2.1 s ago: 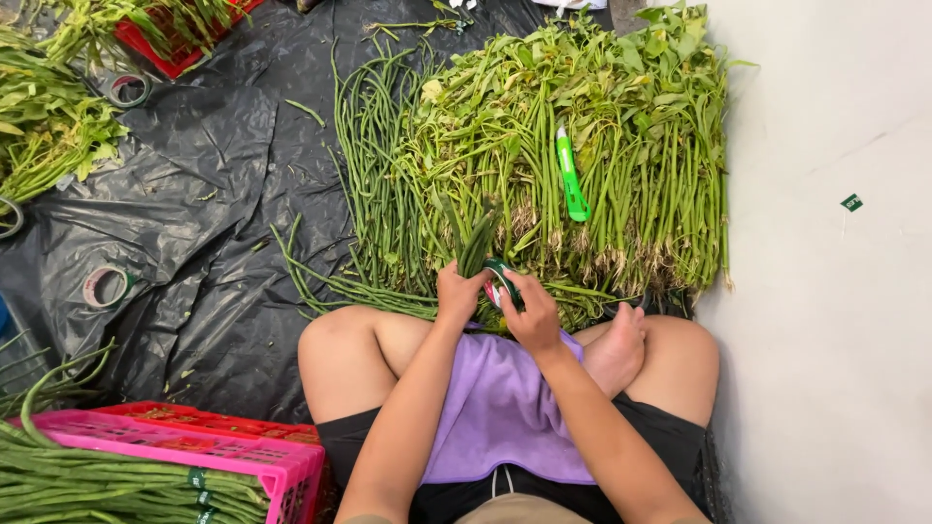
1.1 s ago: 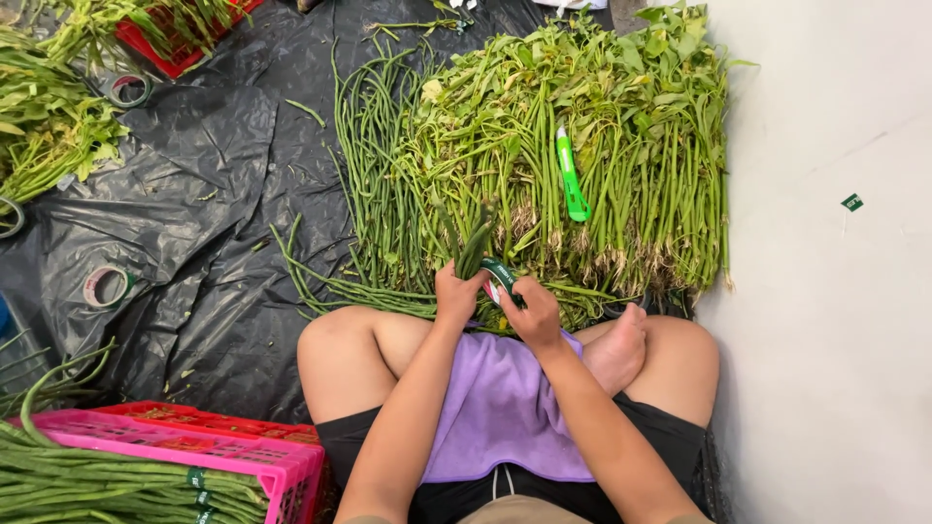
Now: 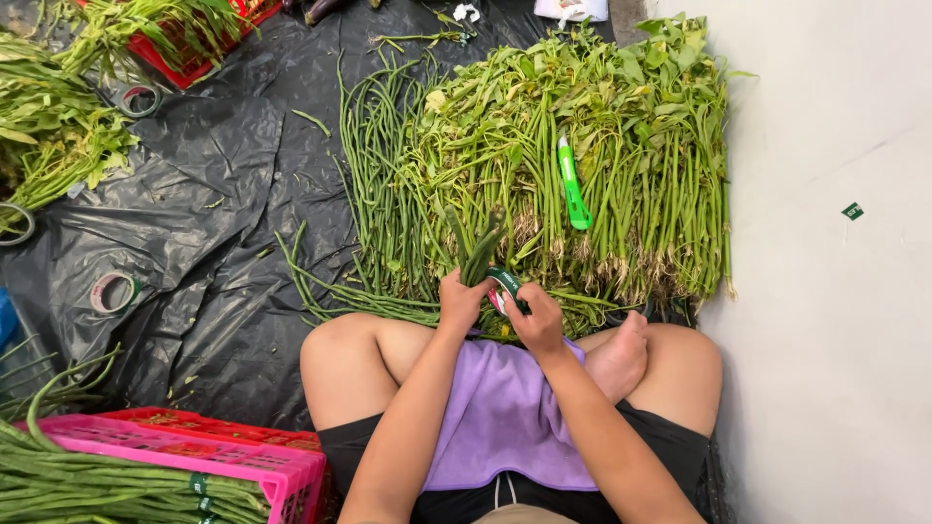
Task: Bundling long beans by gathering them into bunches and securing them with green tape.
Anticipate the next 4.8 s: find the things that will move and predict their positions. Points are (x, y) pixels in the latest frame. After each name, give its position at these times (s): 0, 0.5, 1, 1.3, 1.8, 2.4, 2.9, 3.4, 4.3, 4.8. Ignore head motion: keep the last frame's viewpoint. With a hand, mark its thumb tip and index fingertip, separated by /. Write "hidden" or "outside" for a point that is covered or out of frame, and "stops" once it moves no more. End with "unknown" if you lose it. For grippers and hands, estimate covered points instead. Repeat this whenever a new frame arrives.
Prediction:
bunch of long beans: (473, 266) (474, 266) (509, 282) (524, 296) (530, 296) (469, 257) (477, 266) (477, 266) (483, 263) (485, 262)
green printed tape roll: (505, 291) (505, 288) (535, 277) (523, 278) (520, 274) (514, 274) stops
left hand: (496, 280)/(489, 269) (495, 281)/(487, 270) (518, 299)/(500, 287) (521, 306)/(503, 295) (521, 307)/(505, 295) (481, 265)/(487, 281) (500, 278)/(483, 293) stops
right hand: (502, 293)/(514, 294) (506, 286)/(509, 279) (536, 273)/(542, 269) (536, 277)/(543, 266) (543, 282)/(548, 272) (522, 283)/(540, 262) (512, 292)/(523, 276) stops

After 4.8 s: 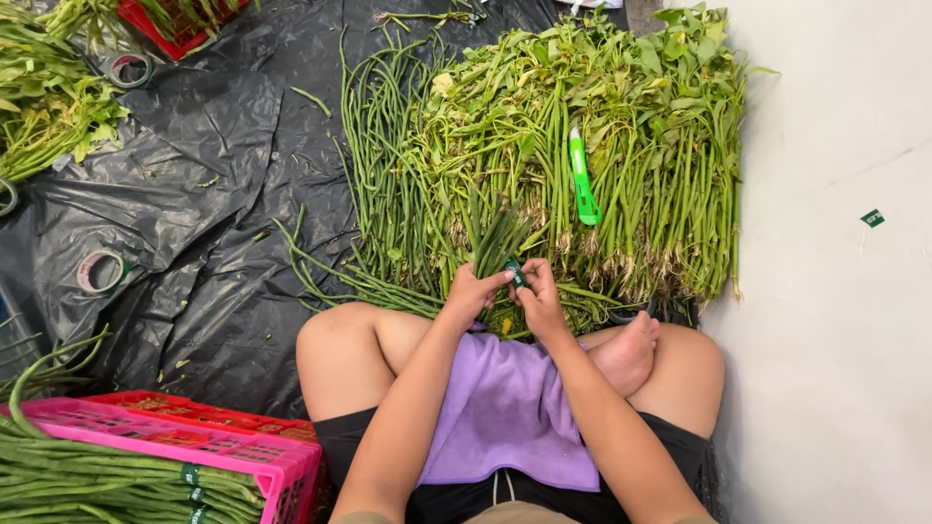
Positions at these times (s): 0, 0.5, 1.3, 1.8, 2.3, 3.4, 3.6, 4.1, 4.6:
green printed tape roll: (515, 274) (518, 276) (518, 278) (519, 279) (519, 282) (516, 278) (512, 273) (504, 272) (506, 290)
right hand: (519, 289)/(523, 271) (520, 286)/(522, 270) (524, 284)/(525, 268) (525, 289)/(524, 268) (528, 283)/(523, 267) (526, 283)/(521, 264) (521, 283)/(511, 261) (512, 282)/(507, 270) (520, 291)/(512, 287)

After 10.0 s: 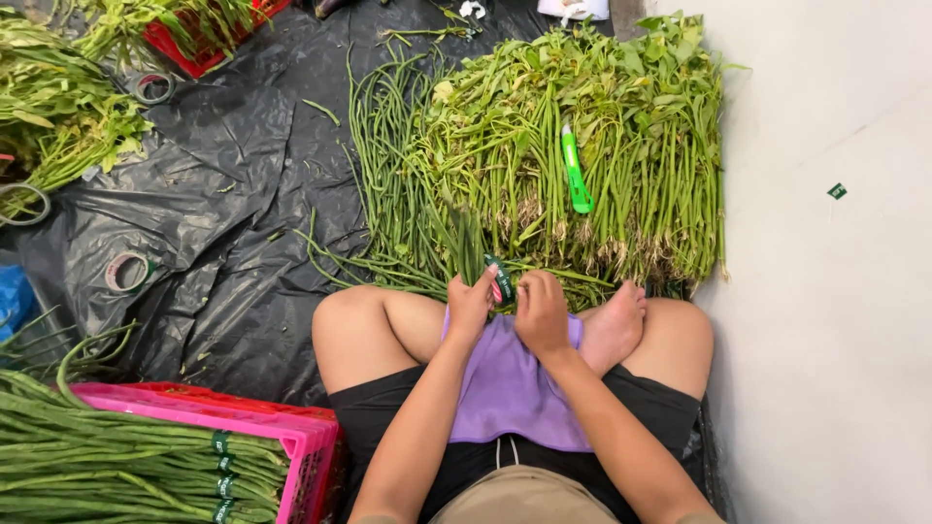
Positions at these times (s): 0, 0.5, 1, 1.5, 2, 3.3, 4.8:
bunch of long beans: (469, 259) (471, 263) (498, 270) (488, 264) (498, 294) (500, 307) (454, 295)
green printed tape roll: (498, 281) (503, 271) (473, 262) (479, 270) (465, 260) (486, 276) (495, 279)
left hand: (493, 268)/(488, 287) (503, 267)/(498, 285) (521, 276)/(505, 294) (509, 270)/(505, 284) (518, 289)/(511, 298) (523, 295)/(520, 307) (497, 287)/(490, 299)
right hand: (520, 283)/(519, 284) (515, 288)/(518, 277) (519, 287)/(524, 283) (529, 290)/(529, 290) (526, 291)/(524, 284) (532, 298)/(534, 304) (535, 299)/(534, 309)

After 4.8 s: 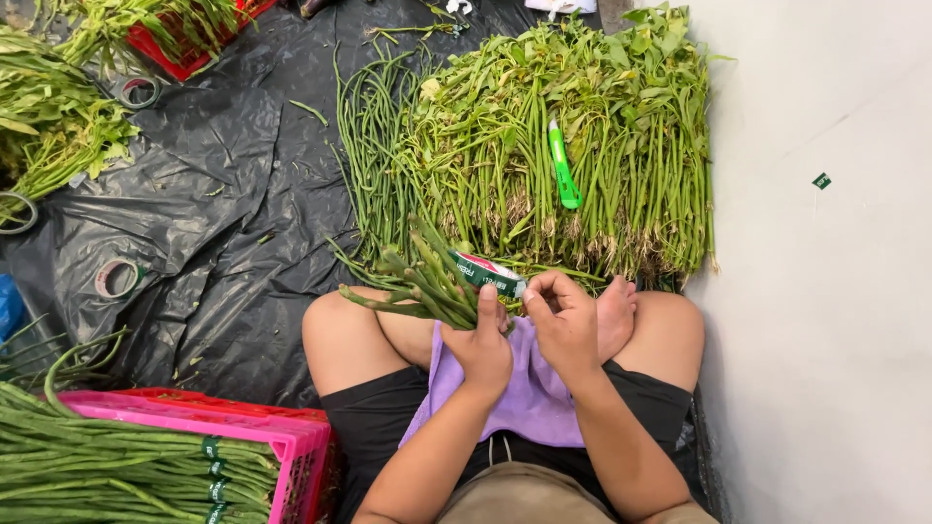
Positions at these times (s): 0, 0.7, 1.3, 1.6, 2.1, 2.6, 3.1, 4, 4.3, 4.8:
bunch of long beans: (446, 293) (456, 292) (423, 277) (422, 275) (454, 267) (504, 263) (552, 293) (507, 271) (483, 274) (480, 282)
green printed tape roll: (486, 275) (498, 278) (491, 269) (489, 267) (520, 280) (485, 348) (474, 352) (533, 389) (549, 385) (510, 393)
left hand: (488, 284)/(482, 296) (499, 285)/(499, 305) (467, 279)/(467, 282) (465, 280)/(466, 284) (490, 269)/(496, 292) (526, 269)/(523, 259) (551, 316)/(564, 296) (542, 320)/(542, 305) (499, 246)/(488, 248) (490, 225)/(481, 257)
right hand: (527, 295)/(526, 305) (526, 286)/(533, 311) (543, 287)/(570, 289) (550, 279)/(564, 273) (574, 272)/(579, 267) (510, 324)/(493, 309) (513, 343)/(500, 343) (537, 341)/(526, 344) stops

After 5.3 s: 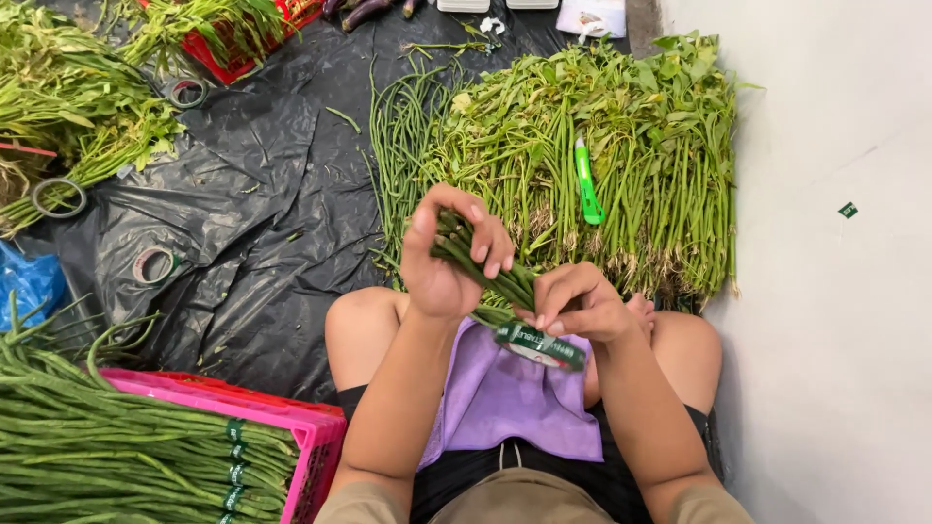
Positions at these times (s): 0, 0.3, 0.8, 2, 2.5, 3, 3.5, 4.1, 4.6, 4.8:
bunch of long beans: (498, 275) (499, 271) (504, 270) (516, 256) (512, 249) (508, 259) (502, 263) (503, 264) (493, 261) (493, 262)
green printed tape roll: (540, 346) (535, 342) (542, 346) (532, 339) (524, 341) (522, 344) (515, 348) (512, 346) stops
left hand: (455, 201)/(467, 226) (421, 195)/(435, 212) (435, 211)/(454, 208) (514, 226)/(483, 243) (485, 215)/(485, 235) (516, 225)/(435, 185) (502, 202)/(472, 172) (493, 197)/(483, 173) (464, 178)/(438, 157) (492, 192)/(447, 160)
right hand: (550, 335)/(542, 330) (549, 329)/(538, 327) (551, 337)/(542, 332) (542, 323)/(534, 319) (533, 327)/(527, 325) (532, 330)/(526, 328) (522, 342)/(516, 340) (519, 337)/(511, 336) (511, 339)/(503, 343) (511, 336)/(503, 339)

